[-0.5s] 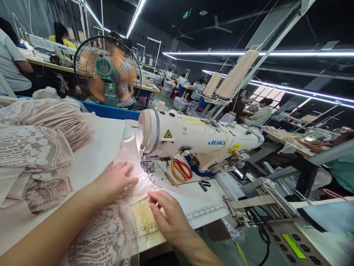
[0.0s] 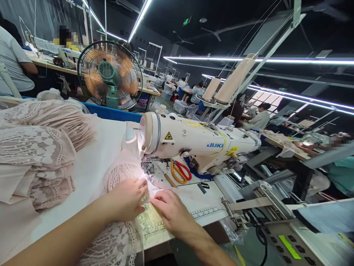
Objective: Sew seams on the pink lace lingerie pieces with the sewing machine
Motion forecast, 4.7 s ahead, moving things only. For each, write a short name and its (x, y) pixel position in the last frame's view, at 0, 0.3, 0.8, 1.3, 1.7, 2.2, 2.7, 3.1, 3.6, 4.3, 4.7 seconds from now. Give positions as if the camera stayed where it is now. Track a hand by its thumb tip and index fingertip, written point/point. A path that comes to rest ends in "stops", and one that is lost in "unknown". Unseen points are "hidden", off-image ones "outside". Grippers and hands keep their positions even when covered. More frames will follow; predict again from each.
pink lace lingerie piece: (122, 203) (122, 202) (120, 205) (119, 205) (121, 202) (121, 201) (118, 196) (120, 194) (127, 196) (130, 197) (130, 196)
left hand: (141, 207)/(144, 196) (141, 204)/(144, 196) (137, 191)/(140, 189) (136, 184)/(138, 185) (135, 177)/(139, 176) (138, 186)/(137, 189) (128, 167)/(130, 168) (125, 166)/(135, 166) (128, 178)/(130, 182) (139, 182)/(136, 184) (140, 180)/(138, 178)
right hand: (160, 208)/(149, 204) (158, 205)/(147, 200) (146, 195)/(142, 188) (149, 199)/(143, 189) (150, 199)/(144, 191) (155, 195)/(147, 190) (131, 219)/(127, 204) (131, 208)/(132, 186) (144, 198)/(138, 191) (145, 196)/(143, 185) (144, 193)/(143, 187)

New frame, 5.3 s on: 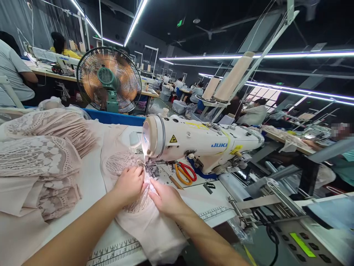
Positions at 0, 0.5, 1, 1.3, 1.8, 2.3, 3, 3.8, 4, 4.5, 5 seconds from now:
pink lace lingerie piece: (137, 201) (138, 199) (142, 194) (143, 190) (140, 185) (141, 180) (138, 171) (134, 158) (133, 157) (131, 150) (124, 148)
left hand: (144, 182)/(142, 178) (136, 180)/(142, 182) (138, 204)/(138, 175) (132, 193)/(135, 169) (130, 176)/(130, 158) (145, 199)/(148, 189) (137, 194)/(146, 192) (143, 192)/(147, 195) (143, 187)/(146, 190) (140, 180)/(142, 182) (132, 170)/(132, 162)
right hand: (150, 194)/(149, 182) (153, 194)/(150, 194) (156, 196)/(154, 197) (156, 193)/(151, 190) (158, 196)/(151, 186) (163, 207)/(161, 206) (167, 212)/(162, 212) (153, 194)/(150, 187) (151, 192)/(149, 183) (148, 190)/(147, 178) (154, 197)/(150, 194)

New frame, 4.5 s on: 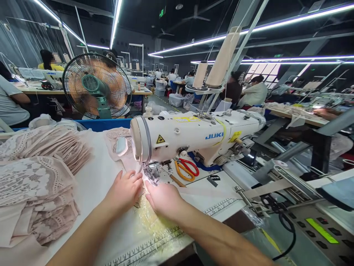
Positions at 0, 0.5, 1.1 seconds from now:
pink lace lingerie piece: (125, 157) (118, 156) (114, 159)
pink lace lingerie piece: (29, 188) (29, 188) outside
left hand: (139, 186)/(142, 187) (131, 176)/(130, 168) (71, 171)/(72, 165)
right hand: (148, 195)/(147, 182) (156, 201)/(152, 198) (157, 202)/(156, 210)

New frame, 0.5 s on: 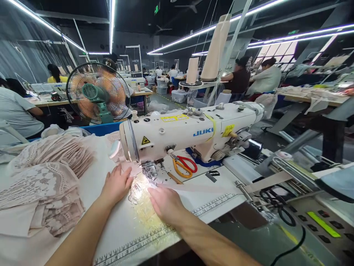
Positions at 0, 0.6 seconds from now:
pink lace lingerie piece: (36, 191) (12, 210)
left hand: (130, 175)/(130, 167) (73, 173)/(75, 168)
right hand: (153, 197)/(150, 194) (154, 198)/(153, 205)

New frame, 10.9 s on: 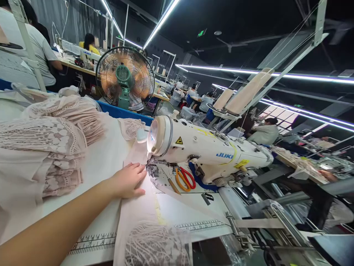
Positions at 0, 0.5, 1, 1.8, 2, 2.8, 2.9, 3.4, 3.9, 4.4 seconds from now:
pink lace lingerie piece: (143, 225) (142, 218) (137, 217) (130, 211) (129, 211) (121, 209) (118, 206) (121, 207) (122, 208) (121, 205)
left hand: (143, 193)/(146, 176) (142, 188)/(143, 183) (149, 189)/(141, 196) (149, 188)/(143, 187) (148, 188)/(145, 184) (142, 187)/(139, 176) (134, 186)/(140, 174) (130, 195)/(132, 201) (140, 201)/(140, 202) (140, 190)/(142, 191)

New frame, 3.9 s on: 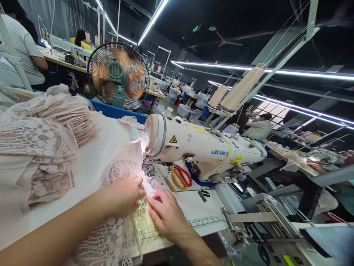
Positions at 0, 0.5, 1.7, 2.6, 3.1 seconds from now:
pink lace lingerie piece: (117, 211) (115, 207) (113, 204) (113, 200) (124, 204)
left hand: (136, 202)/(136, 203) (135, 191)/(137, 192) (136, 178)/(140, 176) (133, 172)/(129, 175) (126, 181)/(135, 182)
right hand: (152, 210)/(146, 203) (148, 202)/(147, 201) (152, 191)/(144, 179) (138, 219)/(137, 196) (146, 200)/(137, 195)

